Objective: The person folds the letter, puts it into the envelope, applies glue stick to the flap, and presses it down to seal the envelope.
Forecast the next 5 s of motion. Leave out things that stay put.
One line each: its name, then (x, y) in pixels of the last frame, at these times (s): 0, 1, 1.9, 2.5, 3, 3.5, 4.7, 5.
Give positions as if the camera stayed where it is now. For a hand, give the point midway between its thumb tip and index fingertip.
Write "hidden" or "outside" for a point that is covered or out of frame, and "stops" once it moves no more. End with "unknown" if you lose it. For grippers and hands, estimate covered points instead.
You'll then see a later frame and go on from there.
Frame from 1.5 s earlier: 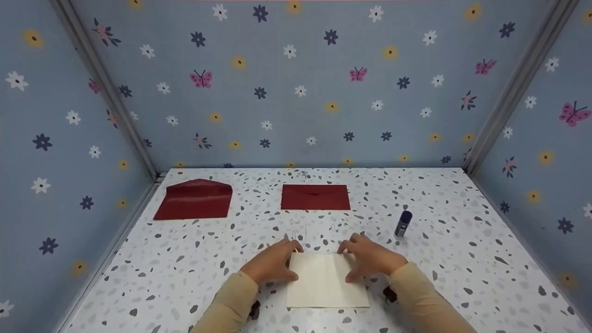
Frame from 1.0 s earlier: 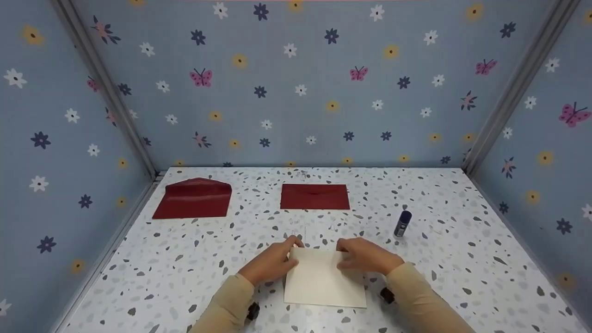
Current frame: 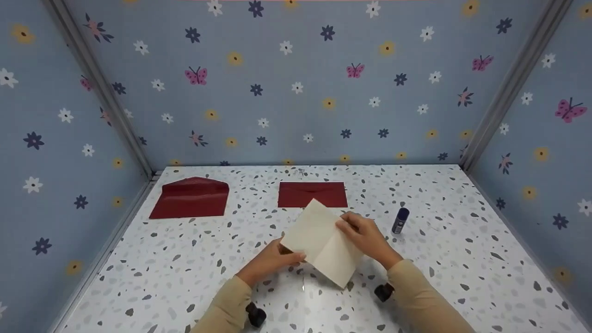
cream paper letter: (326, 242) (320, 231) (321, 249) (317, 231) (317, 229) (320, 236) (325, 238) (326, 238)
left hand: (299, 245) (291, 224) (293, 224) (309, 240) (296, 226) (298, 228) (263, 222) (240, 209)
right hand: (330, 220) (334, 224) (331, 226) (333, 214) (331, 237) (322, 229) (327, 229) (329, 229)

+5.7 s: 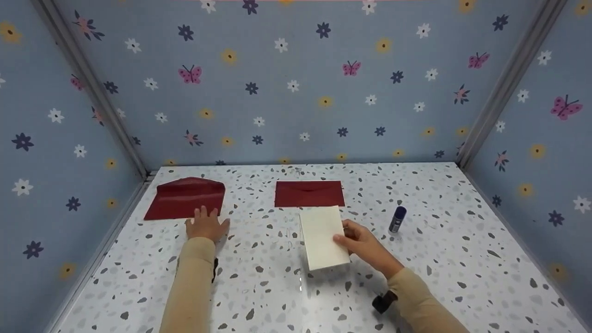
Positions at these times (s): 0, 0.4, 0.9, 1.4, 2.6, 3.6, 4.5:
red envelope with open flap: (187, 201) (189, 200) (192, 208) (197, 214) (223, 226) (264, 242) (278, 249)
left hand: (215, 210) (215, 212) (217, 215) (221, 222) (244, 239) (273, 262) (269, 255)

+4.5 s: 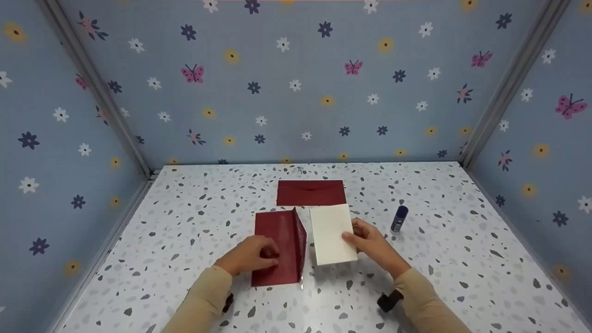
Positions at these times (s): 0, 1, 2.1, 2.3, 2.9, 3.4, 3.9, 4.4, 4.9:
cream paper letter: (333, 234) (332, 235) (337, 229) (336, 230) (341, 220) (348, 210) (349, 212) (341, 219) (336, 218)
red envelope with open flap: (279, 247) (279, 247) (280, 245) (281, 244) (293, 227) (305, 218) (310, 218) stops
left hand: (271, 253) (260, 238) (262, 239) (261, 236) (270, 220) (284, 215) (291, 214) stops
right hand: (335, 224) (334, 226) (339, 218) (337, 219) (339, 215) (344, 212) (345, 214) (336, 216) (330, 216)

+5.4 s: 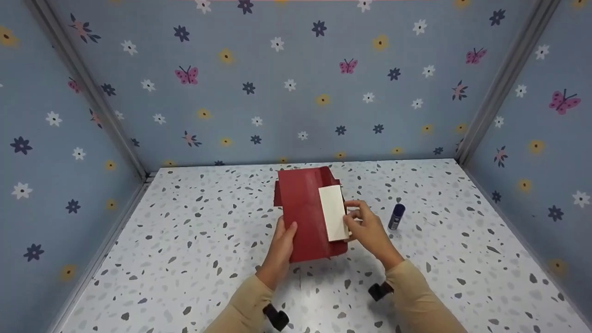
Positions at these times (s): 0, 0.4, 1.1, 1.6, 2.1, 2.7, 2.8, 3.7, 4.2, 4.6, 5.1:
red envelope with open flap: (309, 214) (313, 218) (314, 214) (313, 212) (300, 202) (300, 202) (300, 206) (319, 231) (318, 238) stops
left hand: (288, 212) (286, 214) (290, 211) (292, 213) (291, 211) (291, 210) (284, 209) (271, 228) (273, 239) (274, 246) (287, 256)
right hand: (335, 207) (332, 212) (323, 215) (323, 215) (328, 218) (324, 224) (327, 225) (350, 227) (349, 236) stops

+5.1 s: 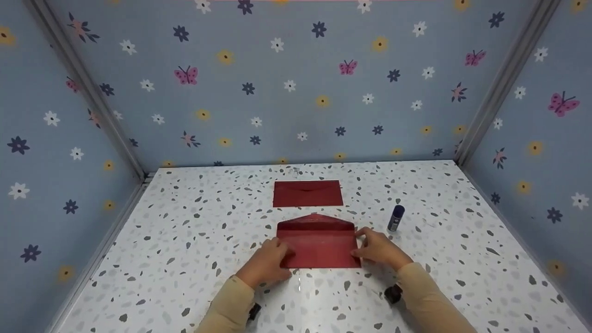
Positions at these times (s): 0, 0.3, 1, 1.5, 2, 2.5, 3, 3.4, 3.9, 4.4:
glue stick: (395, 221) (395, 221) (395, 221) (395, 221) (395, 221) (394, 219) (383, 220) (366, 228) (344, 243) (343, 242)
dark blue glue stick cap: (399, 211) (399, 211) (399, 211) (399, 211) (398, 211) (395, 204) (377, 212) (358, 225) (333, 240) (329, 240)
left hand: (287, 257) (308, 270) (307, 271) (306, 271) (305, 273) (305, 273) (306, 270) (308, 252) (330, 236) (327, 238)
right hand: (346, 240) (347, 239) (350, 220) (382, 194) (386, 212) (383, 207) (369, 213) (353, 228) (328, 237) (324, 240)

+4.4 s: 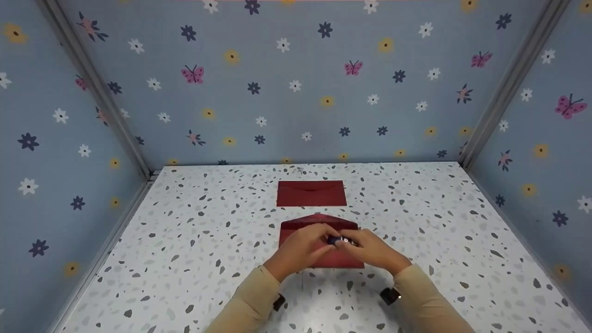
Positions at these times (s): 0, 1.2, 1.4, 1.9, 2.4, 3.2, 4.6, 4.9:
glue stick: (347, 241) (346, 238) (347, 238) (348, 237) (344, 237) (339, 237) (325, 229) (323, 225)
dark blue glue stick cap: (333, 240) (298, 230) (276, 227) (246, 232) (240, 236) hidden (240, 238) (240, 238)
left hand: (331, 237) (294, 227) (275, 224) (245, 229) (239, 231) (281, 225) (308, 219) (306, 217)

